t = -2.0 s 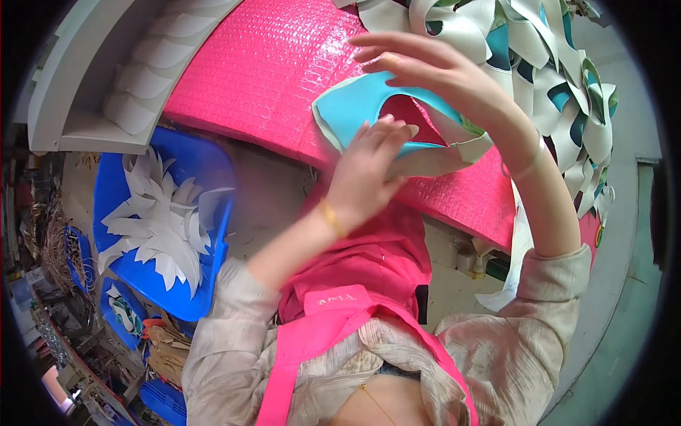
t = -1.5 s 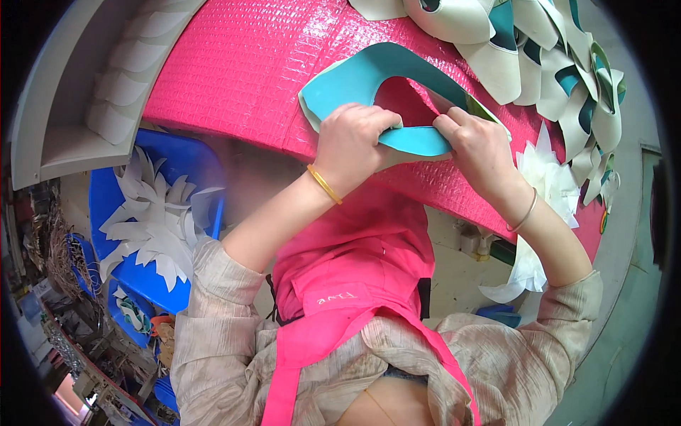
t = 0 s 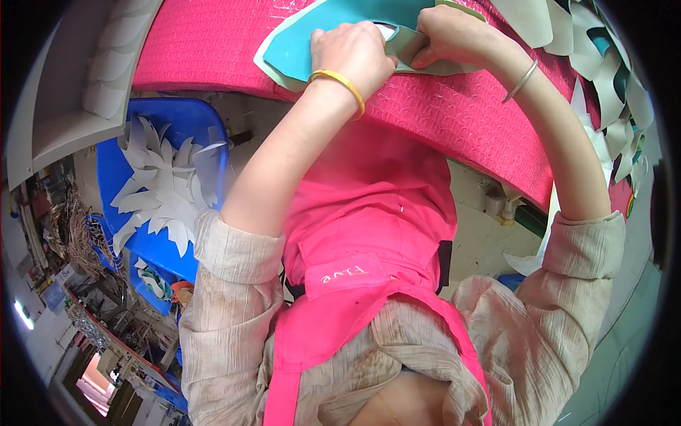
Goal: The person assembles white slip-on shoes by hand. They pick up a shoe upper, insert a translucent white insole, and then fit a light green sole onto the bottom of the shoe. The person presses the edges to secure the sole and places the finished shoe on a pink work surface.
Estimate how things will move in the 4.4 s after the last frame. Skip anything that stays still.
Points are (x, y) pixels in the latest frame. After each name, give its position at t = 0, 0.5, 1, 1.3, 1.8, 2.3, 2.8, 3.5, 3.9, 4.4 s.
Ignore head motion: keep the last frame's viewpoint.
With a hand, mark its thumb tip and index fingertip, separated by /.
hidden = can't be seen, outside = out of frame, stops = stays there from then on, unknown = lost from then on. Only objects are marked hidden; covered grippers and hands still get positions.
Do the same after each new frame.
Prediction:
white shoe upper with light green and teal lining: (367, 37) (369, 40) (371, 37) (371, 34) (407, 30) (425, 13) (502, 43) (493, 44) (469, 48) (485, 51)
left hand: (391, 62)/(366, 57) (407, 97)/(414, 68) (428, 102)/(432, 74) (443, 100)/(450, 72) (467, 92)/(471, 69) (457, 78)/(456, 74) (422, 78)/(417, 78) (410, 78)/(408, 75) (409, 81)/(414, 67) (432, 89)/(435, 75)
right hand: (421, 64)/(436, 52) (427, 58)/(430, 46) (449, 55)/(456, 53) (452, 60)/(455, 52) (455, 47)/(442, 39) (474, 51)/(467, 42) (499, 57)/(490, 43) (446, 49)/(440, 27) (454, 38)/(448, 17) (454, 46)/(445, 24)

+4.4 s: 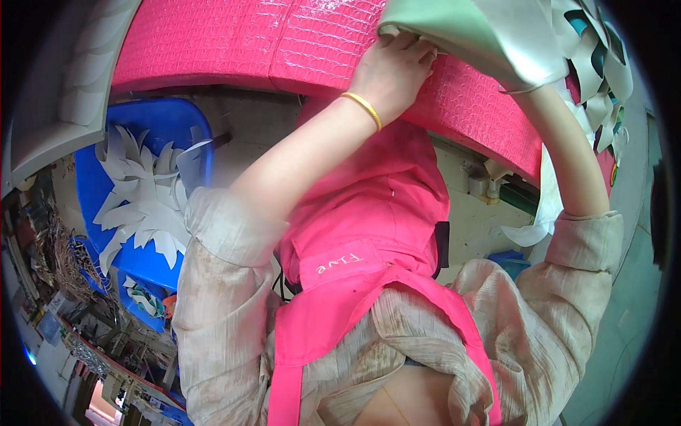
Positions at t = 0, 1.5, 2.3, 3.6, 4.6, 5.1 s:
white shoe upper with light green and teal lining: (473, 34) (492, 47) (515, 42) (467, 39) (498, 53) (486, 32)
left hand: (425, 71)/(427, 58) (416, 69)/(421, 63) (424, 74)/(418, 71) (408, 87)/(414, 70) (423, 99)/(435, 77) (431, 98)/(438, 76)
right hand: (442, 30)/(434, 10) (460, 41)/(452, 17) (494, 60)/(483, 37) (442, 55)/(436, 47) (488, 110)/(472, 84) (463, 75)/(455, 46)

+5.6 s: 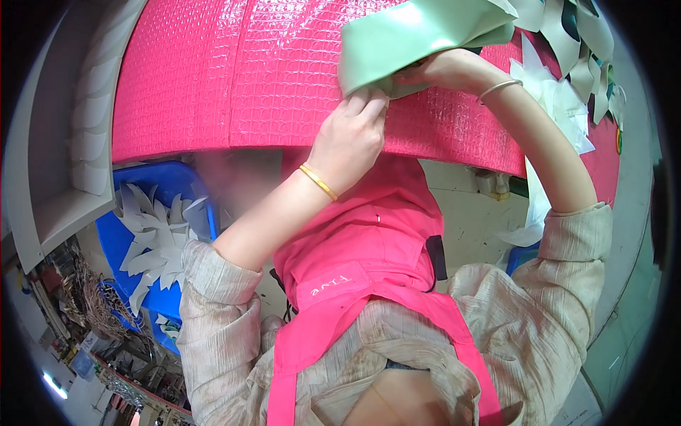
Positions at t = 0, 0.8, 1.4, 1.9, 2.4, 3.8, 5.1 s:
white shoe upper with light green and teal lining: (420, 38) (422, 44) (438, 47) (437, 42) (445, 31) (410, 64) (374, 42)
left hand: (379, 126)/(388, 96) (404, 126)/(409, 92) (434, 120)/(431, 85) (454, 122)/(442, 83) (352, 84)/(348, 78) (447, 163)/(457, 127) (398, 120)/(410, 104)
right hand: (396, 83)/(388, 67) (425, 75)/(407, 53) (436, 64)/(427, 46) (441, 67)/(426, 48) (371, 92)/(368, 52) (476, 153)/(475, 144) (562, 92)/(570, 74)

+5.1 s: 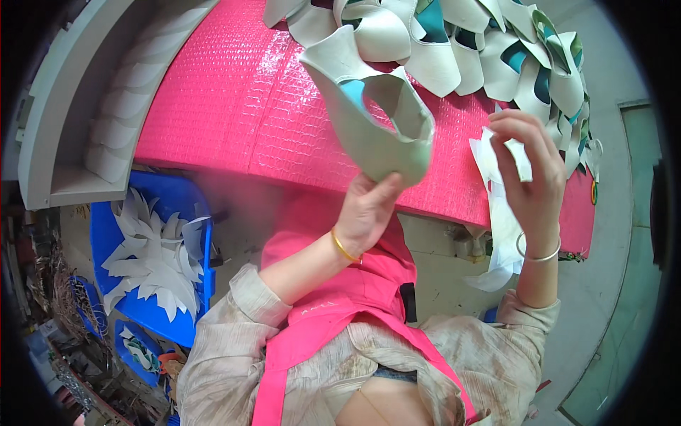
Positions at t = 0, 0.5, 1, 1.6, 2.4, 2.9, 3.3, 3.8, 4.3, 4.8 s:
white shoe upper with light green and teal lining: (372, 112) (341, 116) (341, 116) (341, 116) (359, 143) (376, 168) (371, 170) (373, 155) (368, 155) (387, 160)
left hand: (382, 170)/(393, 160) (112, 264)/(186, 187) outside outside (331, 83)/(317, 91) (362, 94)/(341, 92) (336, 180)/(336, 172) (340, 153)/(330, 144) (350, 229)/(338, 231) (370, 198)/(365, 185)

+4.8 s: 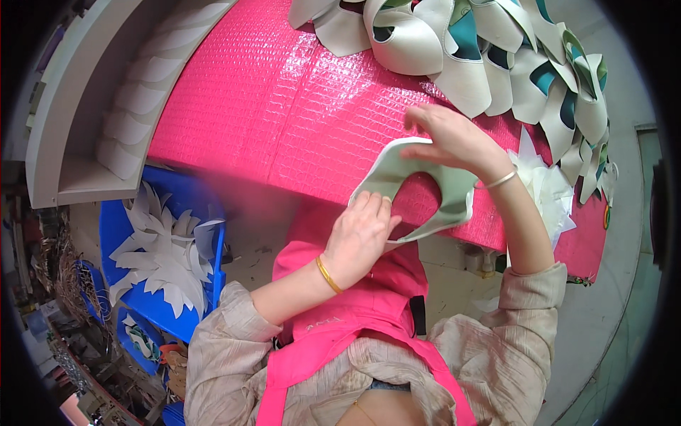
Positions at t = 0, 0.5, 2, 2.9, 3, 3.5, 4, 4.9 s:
white shoe upper with light green and teal lining: (415, 186) (415, 190) (417, 196) (441, 194) (444, 193) (435, 197) (440, 196) (429, 214)
left hand: (392, 219)/(387, 205) (405, 232)/(398, 217) (405, 188)/(411, 161) (464, 286)/(467, 258) (444, 241)/(449, 218) (423, 199)/(433, 177) (432, 192)/(435, 179) (465, 176)/(467, 166)
right hand: (413, 154)/(412, 126) (406, 168)/(401, 154) (424, 154)/(423, 140) (436, 165)/(438, 154) (435, 168)/(434, 155) (441, 162)/(440, 149) (453, 174)/(457, 154) (461, 214)/(460, 200)

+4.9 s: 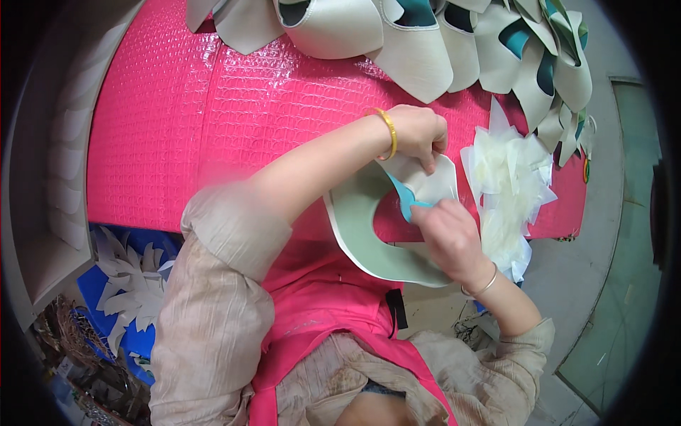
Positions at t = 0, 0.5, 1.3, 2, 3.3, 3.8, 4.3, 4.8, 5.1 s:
white shoe upper with light green and teal lining: (388, 218) (385, 177) (396, 189) (393, 189) (386, 196) (383, 204) (386, 222) (330, 165) (321, 162)
left hand: (427, 171)/(428, 155) (378, 198)/(375, 183) (381, 192)/(389, 173) (384, 200)/(402, 180) (386, 202)/(406, 187) (337, 175)/(354, 149) (299, 204)/(288, 131) (295, 182)/(314, 164) (295, 127)/(309, 115)
right hand: (425, 224)/(422, 211) (394, 179)/(405, 164) (404, 158)/(419, 145) (418, 177)/(422, 154) (427, 262)/(414, 229) (377, 181)/(384, 128) (413, 268)/(406, 256) (365, 211)/(369, 188) (318, 179)/(338, 191)

